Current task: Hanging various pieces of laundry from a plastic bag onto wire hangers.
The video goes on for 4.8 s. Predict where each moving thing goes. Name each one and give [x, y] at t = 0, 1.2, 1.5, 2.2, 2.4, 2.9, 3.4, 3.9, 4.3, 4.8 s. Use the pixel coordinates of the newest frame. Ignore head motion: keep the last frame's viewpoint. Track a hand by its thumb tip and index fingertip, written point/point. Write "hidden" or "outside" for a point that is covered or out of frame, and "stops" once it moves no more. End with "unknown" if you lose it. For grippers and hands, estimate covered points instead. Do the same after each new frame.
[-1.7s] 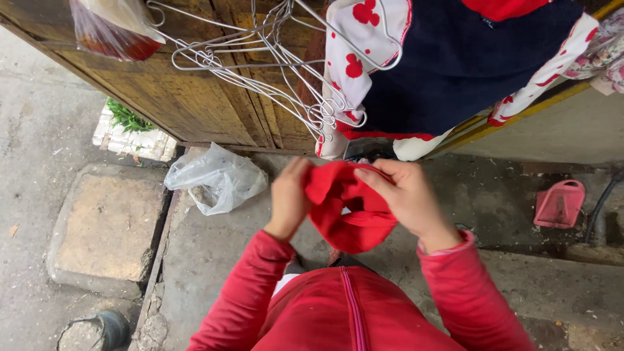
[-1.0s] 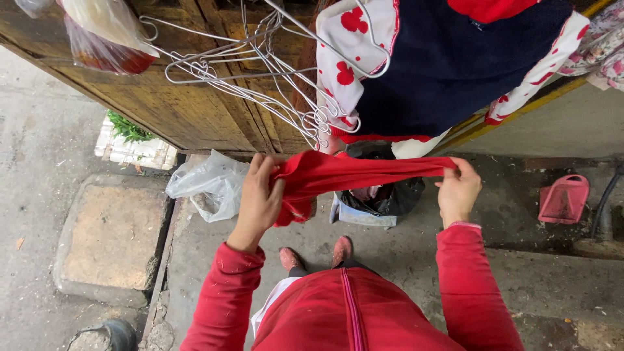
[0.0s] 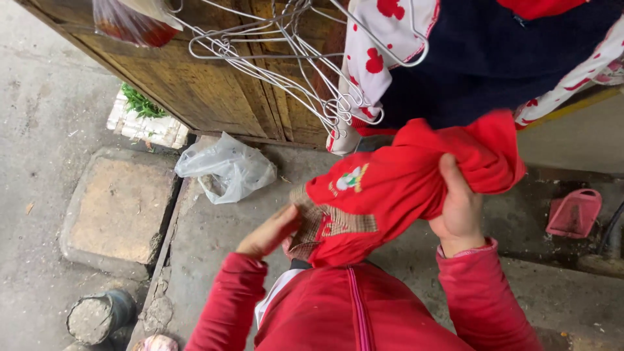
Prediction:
red shirt with checked collar: [400, 190] [264, 173] [223, 147] [257, 146] [252, 145] [265, 150] [381, 188] [400, 170] [433, 179] [426, 180]
white wire hanger: [385, 29] outside outside [346, 31] [381, 110] [345, 158] [394, 165] [495, 157] [467, 157] [438, 162]
left hand: [305, 218]/[310, 194] [244, 154]/[243, 120] [224, 124]/[226, 109] [232, 107]/[238, 93] [224, 101]/[231, 91] [254, 122]/[252, 104] [371, 165]/[396, 132] [407, 157]/[437, 126] [361, 151]/[369, 133] [378, 159]/[385, 141]
right hand: [449, 159]/[441, 139] [389, 41]/[382, 35] [408, 18]/[400, 12] [461, 107]/[457, 95] [481, 170]/[479, 159] [449, 193]/[447, 183] [450, 189]/[455, 178] [461, 177]/[449, 165] [551, 149]/[511, 147] [519, 156]/[515, 161]

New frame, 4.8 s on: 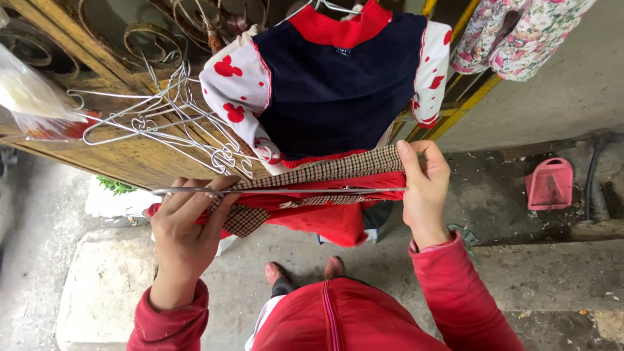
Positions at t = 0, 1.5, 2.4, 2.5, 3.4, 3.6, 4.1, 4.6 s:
red shirt with checked collar: [307, 200] [296, 173] [306, 181] [309, 182] [324, 147] [325, 118] [319, 94] [325, 76]
white wire hanger: [258, 193] [282, 150] [315, 146] [315, 142] [345, 74] [338, 36] [336, 12] [366, 69]
left hand: [236, 196]/[230, 179] [204, 145]/[206, 118] [191, 149]/[191, 142] [208, 163]/[200, 139] [207, 99]/[202, 99] [201, 61]/[195, 60] [202, 41]/[203, 50] [295, 73]/[263, 18]
right hand: [406, 151]/[406, 156] [388, 149]/[377, 132] [419, 149]/[414, 133] [419, 145]/[414, 130] [447, 91]/[452, 82] [440, 48]/[445, 46] [431, 18]/[433, 17] [404, 44]/[417, 4]

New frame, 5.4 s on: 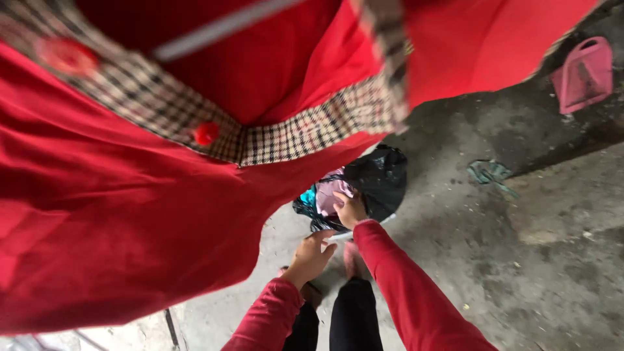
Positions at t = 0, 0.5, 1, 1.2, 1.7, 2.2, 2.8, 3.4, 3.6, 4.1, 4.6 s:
light pink garment: [331, 193] [320, 197] [265, 301] outside outside outside outside outside outside outside outside
left hand: [335, 246]/[333, 231] [298, 215]/[311, 217] [266, 286]/[271, 235] outside/[214, 278] outside/[143, 334] outside outside outside [148, 341]/[124, 338] outside outside
right hand: [333, 205]/[333, 192] [335, 231]/[329, 222] [294, 350]/[293, 307] outside/[250, 321] [216, 322]/[197, 327] outside [206, 321]/[173, 311] [200, 332]/[165, 322] outside outside/[165, 345] [170, 344]/[146, 349]

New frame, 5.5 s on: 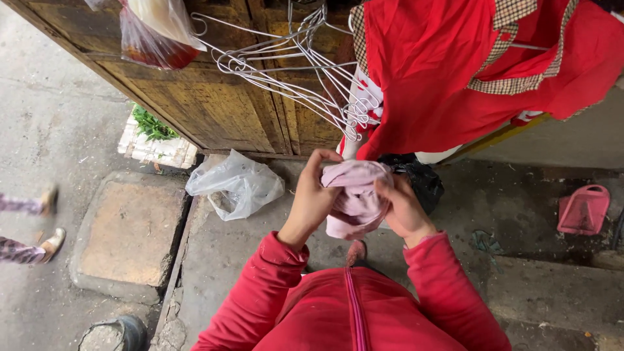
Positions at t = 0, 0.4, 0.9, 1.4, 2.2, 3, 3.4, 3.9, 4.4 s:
light pink garment: [356, 195] [348, 196] [387, 182] [350, 185] [345, 204] [340, 199] [333, 203] [340, 197] [349, 190]
left hand: [341, 181]/[334, 161] [342, 200]/[331, 126] [276, 152]/[279, 148] [355, 188]/[354, 133] [344, 191]/[339, 175] [327, 179]/[323, 164] [317, 178]/[317, 165] [328, 191]/[320, 173] [352, 202]/[338, 183]
right hand: [378, 181]/[362, 170] [400, 168]/[377, 168] [539, 162]/[516, 155] [370, 181]/[369, 167] [369, 191]/[359, 178] [346, 201]/[351, 183] [337, 212]/[344, 204] [354, 201]/[351, 183] [369, 187]/[363, 168]

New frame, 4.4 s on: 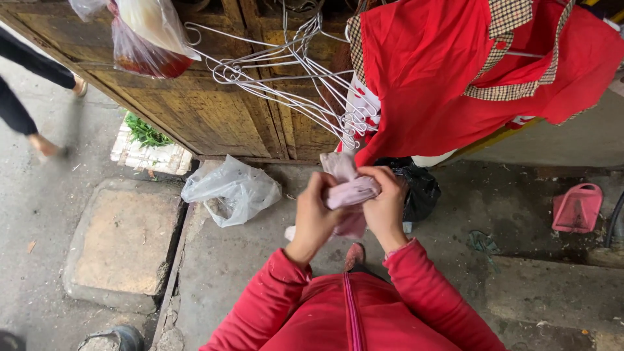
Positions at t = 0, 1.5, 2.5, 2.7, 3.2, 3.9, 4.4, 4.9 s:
light pink garment: [348, 195] [336, 202] [357, 193] [344, 194] [351, 202] [337, 184] [352, 194] [325, 187]
left hand: [351, 207]/[337, 188] [333, 204]/[339, 148] [308, 168]/[313, 153] [354, 184]/[362, 144] [346, 196]/[341, 188] [285, 162]/[292, 157] [330, 186]/[327, 182] [307, 154]/[319, 150]
right hand: [367, 191]/[361, 172] [348, 179]/[337, 173] [436, 181]/[456, 166] [350, 213]/[365, 171] [361, 184]/[361, 175] [394, 178]/[380, 161] [395, 170]/[379, 161] [353, 195]/[361, 175]

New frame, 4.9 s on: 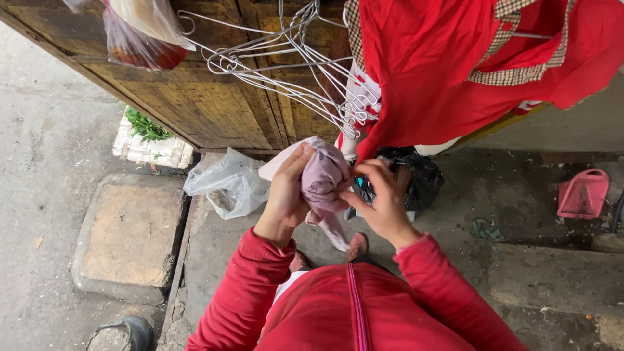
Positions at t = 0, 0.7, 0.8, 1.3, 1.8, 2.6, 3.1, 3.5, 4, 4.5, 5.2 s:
light pink garment: [322, 182] [354, 178] [363, 184] [330, 183] [337, 180] [356, 181] [335, 189] [335, 170] [278, 202] [245, 226] [238, 173]
left hand: [303, 149]/[315, 144] [341, 202]/[333, 190] [310, 196]/[306, 188] [319, 171]/[315, 170] [299, 174]/[285, 147] [291, 186]/[288, 169] [271, 177]/[275, 170] [296, 192]/[268, 138] [266, 181]/[277, 172] [211, 181]/[181, 165] [226, 156]/[224, 158]
right hand: [351, 190]/[358, 170] [394, 152]/[383, 144] [423, 153]/[412, 140] [352, 193]/[358, 165] [373, 159]/[372, 159] [438, 157]/[435, 162] [417, 169]/[409, 161] [334, 160]/[341, 133] [304, 192]/[317, 174] [266, 197]/[263, 193] [305, 61]/[305, 36]

